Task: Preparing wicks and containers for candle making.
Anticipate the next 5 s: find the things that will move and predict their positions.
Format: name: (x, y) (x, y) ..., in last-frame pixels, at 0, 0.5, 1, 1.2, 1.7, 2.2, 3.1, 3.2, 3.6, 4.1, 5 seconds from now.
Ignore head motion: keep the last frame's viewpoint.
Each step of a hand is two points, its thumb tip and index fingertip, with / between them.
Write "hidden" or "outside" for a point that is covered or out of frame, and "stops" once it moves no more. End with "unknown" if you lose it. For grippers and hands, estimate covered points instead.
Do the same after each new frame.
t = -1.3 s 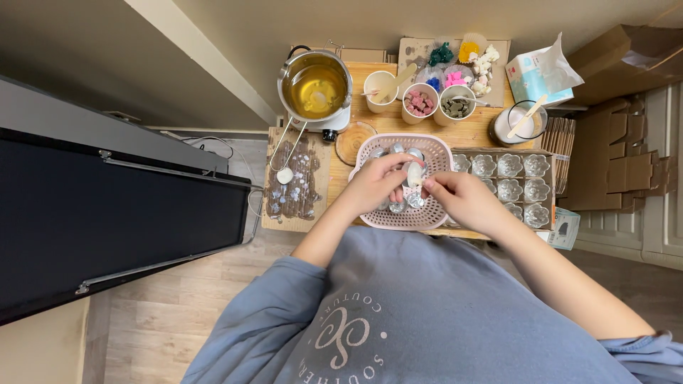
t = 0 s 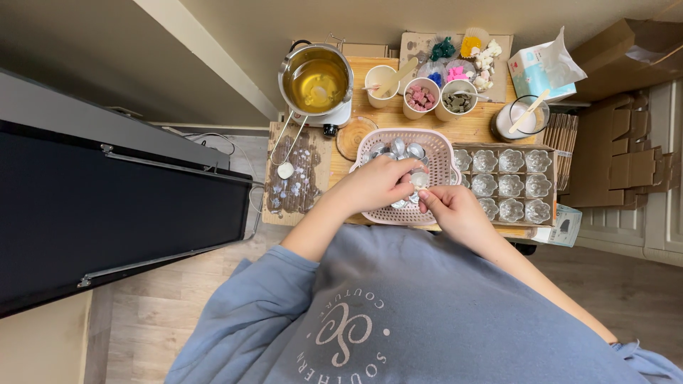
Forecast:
small translucent candle mold: (419, 179) (421, 176) (426, 176) (424, 178) (422, 179) (420, 178) (413, 161) (417, 160) (416, 162) (418, 166) (414, 163)
small wooden wick clip: (420, 190) (427, 187) (430, 182) (428, 184) (427, 184) (427, 178) (427, 165) (426, 167) (420, 172) stops
left hand: (411, 183)/(423, 167) (411, 181)/(422, 167) (416, 186)/(426, 163) (414, 181)/(414, 172) (412, 183)/(423, 182) (420, 183)/(434, 185) (405, 152)/(426, 153) (404, 157)/(425, 149) (408, 177)/(419, 147) (414, 185)/(421, 152) (410, 180)/(421, 151)
right hand: (421, 194)/(426, 213) (424, 191)/(430, 200) (431, 190)/(441, 201) (426, 190)/(434, 201) (427, 192)/(437, 194) (426, 195)/(429, 195) (434, 171)/(437, 171) (432, 173)/(436, 177) (421, 180)/(421, 180) (424, 175)/(422, 196) (421, 182)/(420, 199)

